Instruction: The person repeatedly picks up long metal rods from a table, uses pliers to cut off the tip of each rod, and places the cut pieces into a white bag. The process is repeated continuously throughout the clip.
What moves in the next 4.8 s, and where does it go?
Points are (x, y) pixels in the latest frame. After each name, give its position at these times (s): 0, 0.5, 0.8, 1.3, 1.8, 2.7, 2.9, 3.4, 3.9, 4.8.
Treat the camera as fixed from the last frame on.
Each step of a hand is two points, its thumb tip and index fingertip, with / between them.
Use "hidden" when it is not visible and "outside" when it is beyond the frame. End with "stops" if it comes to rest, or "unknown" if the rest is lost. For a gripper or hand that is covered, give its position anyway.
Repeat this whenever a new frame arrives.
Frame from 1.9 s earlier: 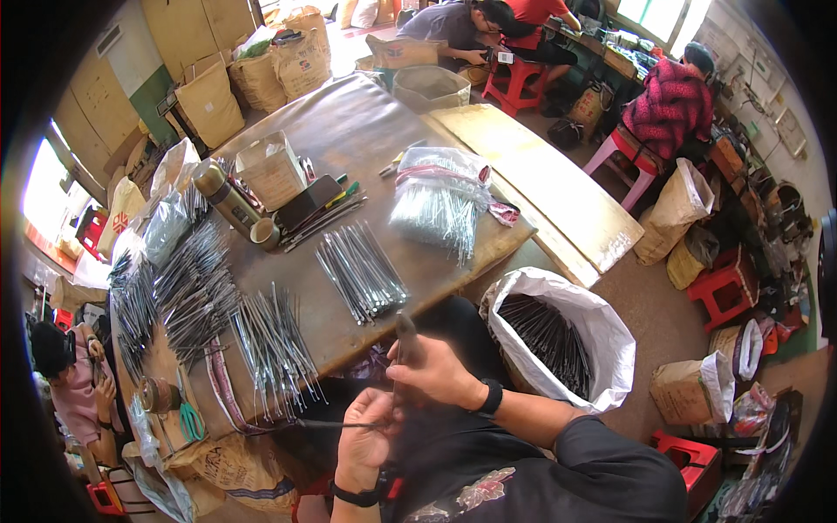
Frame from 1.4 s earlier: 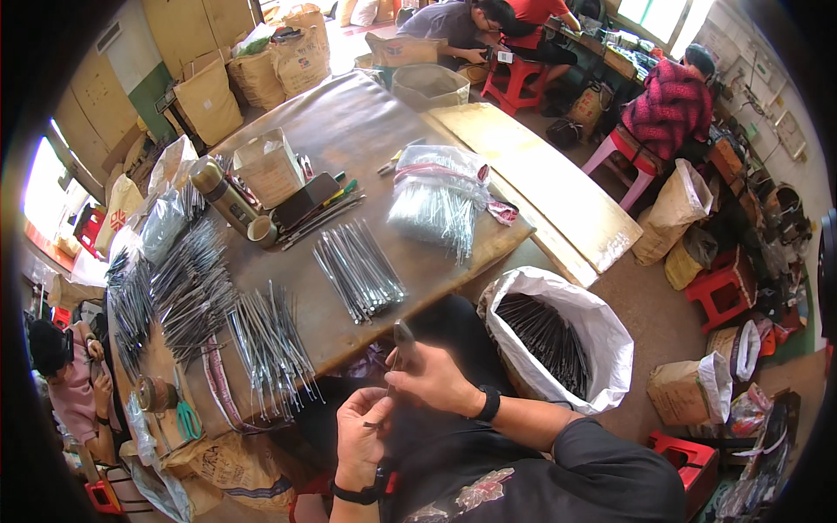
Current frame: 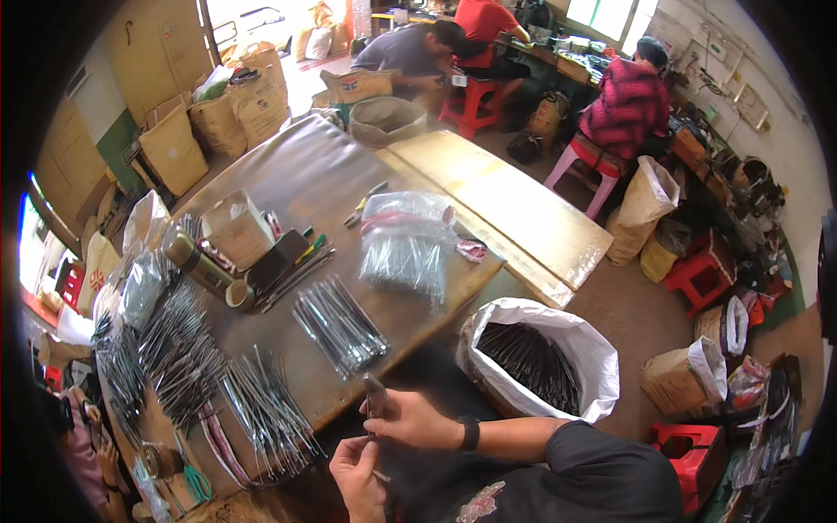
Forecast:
pliers with brown handles: (375, 399) (377, 385) (372, 396) (374, 418) (366, 421) (384, 408) (389, 404) (394, 401) (426, 393) (400, 416)
long flat metal rod: (381, 476) (374, 462) (369, 472) (370, 496) (367, 499) (383, 484) (389, 482) (394, 476) (392, 467) (417, 461)
thin metal rod: hidden hidden hidden hidden hidden (373, 417) (377, 415) (379, 411) (355, 407) (372, 399)
left hand: (372, 441)/(368, 440) (370, 425)/(369, 421) (365, 437)/(365, 433) (368, 460)/(363, 461) (362, 464)/(358, 464) (374, 452)/(371, 452) (378, 450)/(374, 449) (381, 447)/(376, 445) (358, 443)/(355, 433) (367, 441)/(363, 427)
right hand: (369, 426)/(365, 410) (365, 411)/(363, 394) (361, 422)/(359, 405) (363, 447)/(362, 431) (358, 451)/(358, 436) (373, 440)/(371, 426) (376, 437)/(375, 423) (376, 429)/(377, 418) (425, 392)/(408, 398) (413, 433)/(397, 409)

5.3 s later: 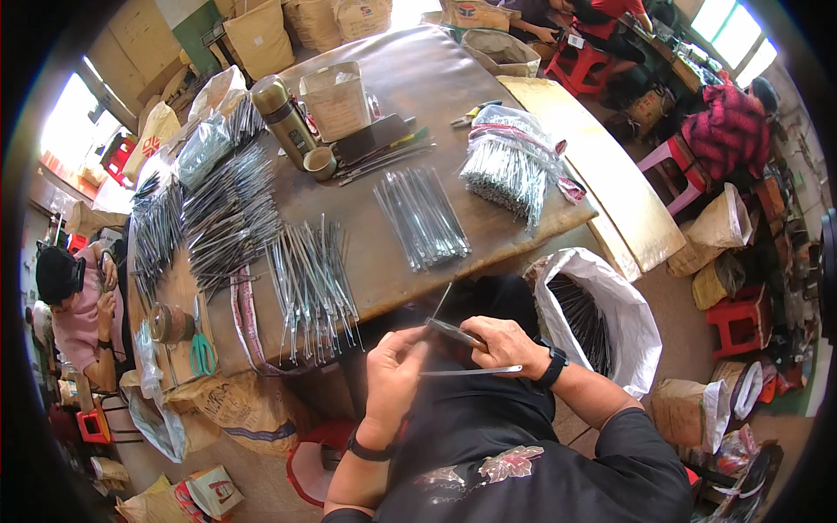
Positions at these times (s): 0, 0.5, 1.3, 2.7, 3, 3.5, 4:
pliers with brown handles: (455, 335) (446, 322) (472, 305) (529, 279) (570, 252) (566, 188) (571, 209)
long flat metal rod: (468, 371) (433, 308) (289, 270) hidden hidden hidden hidden
thin metal rod: (438, 309) (424, 318) (284, 270) hidden hidden hidden hidden
long flat metal rod: hidden hidden hidden (381, 224) (378, 233) (384, 249) (358, 276)
left hand: (425, 343)/(426, 328) (421, 360)/(402, 329) (296, 300)/(292, 300) (390, 258)/(376, 248) (386, 264)/(386, 257) (385, 297)/(389, 279) (370, 330)/(371, 308)
right hand: (471, 347)/(466, 333) (464, 344)/(460, 331) (476, 338)/(460, 319) (523, 309)/(512, 293) (565, 265)/(556, 253) (545, 197)/(552, 196) (557, 204)/(554, 205)

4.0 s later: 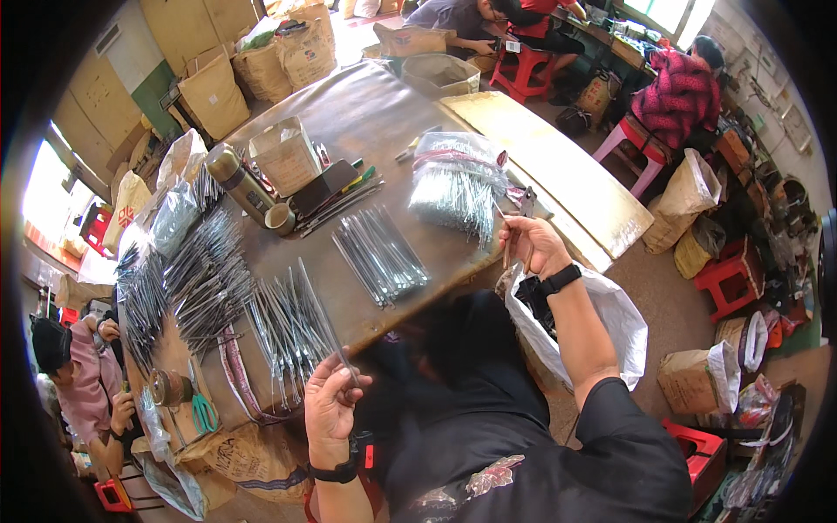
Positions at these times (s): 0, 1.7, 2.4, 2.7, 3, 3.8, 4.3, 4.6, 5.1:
pliers with brown handles: (522, 217) (421, 314) (445, 317) (446, 316) (421, 340) (437, 323) (451, 327) (436, 339) (423, 363)
long flat metal rod: (327, 320) (354, 331) (322, 347) (313, 355) (313, 350) (378, 337) (414, 379) (435, 402) (446, 396)
thin metal rod: (502, 218) (414, 317) (428, 325) (428, 323) (416, 331) (417, 336) (410, 338) (406, 335) (407, 331)
left hand: (347, 369)/(345, 348) (392, 388)/(381, 377) (391, 382)/(379, 378) (390, 384)/(377, 378) (391, 386)/(379, 380) (405, 383)/(414, 377) (404, 374)/(395, 368) (393, 372)/(391, 360) (391, 373)/(391, 362)
right hand: (507, 215)/(505, 217) (404, 343)/(405, 334) (414, 341)/(416, 331) (407, 345)/(410, 342) (394, 365)/(395, 350) (414, 342)/(411, 332) (443, 318)/(422, 335) (449, 384)/(422, 359) (443, 371)/(436, 360)

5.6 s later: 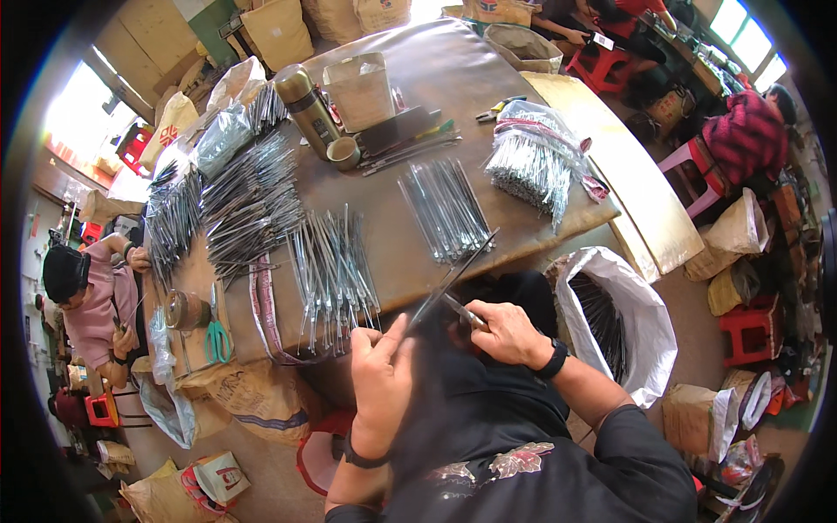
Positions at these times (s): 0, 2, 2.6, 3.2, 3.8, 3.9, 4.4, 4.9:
pliers with brown handles: (463, 312) (465, 316) (465, 320) (465, 321) (497, 313) (506, 306) (528, 294) (577, 270)
right hand: (474, 331)/(471, 321) (473, 350)/(458, 341) (473, 352)/(458, 341) (473, 351)/(458, 341) (500, 346)/(481, 329) (509, 342)/(490, 325) (527, 330)/(515, 317) (579, 276)/(565, 266)

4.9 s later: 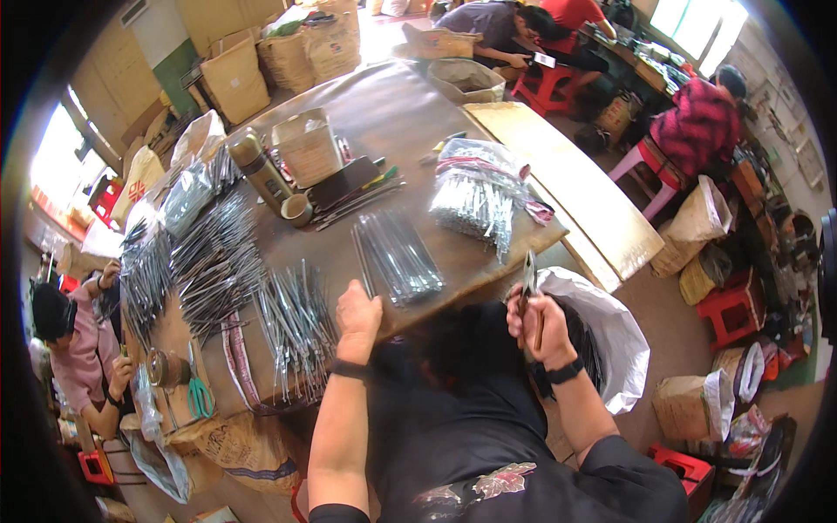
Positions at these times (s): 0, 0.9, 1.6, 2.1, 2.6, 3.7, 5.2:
pliers with brown handles: (528, 294) (545, 245) (512, 270) (472, 312) (446, 338) (445, 325) (434, 358)
long flat metal rod: (361, 261) (355, 268) (349, 286) (379, 317) (346, 331) (439, 384) (447, 385)
thin metal rod: hidden (521, 233) (493, 266) (459, 314) (447, 330) (427, 340) (420, 326)
left hand: (376, 297)/(361, 292) (358, 311)/(346, 304) (365, 331)/(363, 320) (410, 377)/(402, 365) (406, 377)/(397, 370) (413, 373)/(407, 372) (401, 369)/(402, 354)
right hand: (531, 300)/(515, 292) (528, 246)/(529, 242) (496, 272)/(491, 270) (441, 330)/(447, 324) (416, 356)/(421, 346) (424, 351)/(423, 343) (455, 385)/(430, 337)

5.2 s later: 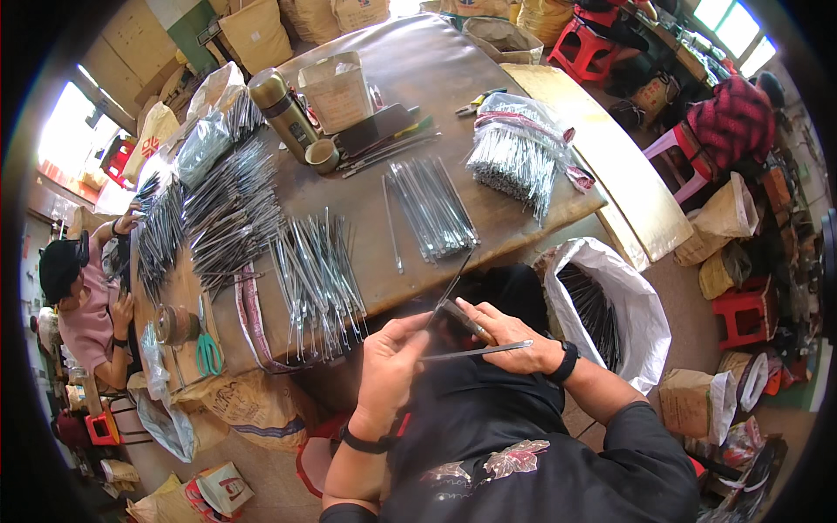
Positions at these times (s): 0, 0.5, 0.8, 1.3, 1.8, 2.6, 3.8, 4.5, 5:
pliers with brown handles: (462, 320) (459, 322) (458, 325) (462, 322) (464, 309) (489, 294) (581, 218) (535, 256) (516, 283)
long flat metal rod: (476, 352) (472, 347) (469, 348) (464, 295) (327, 265) hidden hidden hidden hidden
thin metal rod: (451, 285) (450, 282) (450, 283) (447, 287) (322, 269) hidden hidden hidden hidden
long flat metal rod: (391, 225) (391, 225) (391, 225) (391, 225) (391, 225) (391, 225) (369, 239) (426, 277) (391, 264)
thin metal rod: hidden hidden hidden hidden hidden hidden (564, 200) (502, 274) (486, 298)
left hand: (429, 332)/(430, 314) (428, 332)/(430, 315) (427, 334)/(429, 318) (432, 343)/(421, 317) (330, 323)/(324, 309) (404, 260)/(386, 251) (374, 294)/(370, 278) (434, 323)/(429, 306) (445, 335)/(433, 325)
right hand: (481, 352)/(460, 298) (484, 346)/(458, 300) (482, 345)/(460, 316) (483, 342)/(465, 318) (480, 343)/(456, 321) (498, 331)/(481, 312) (571, 206)/(557, 206) (509, 267)/(512, 258) (476, 302)/(481, 296)

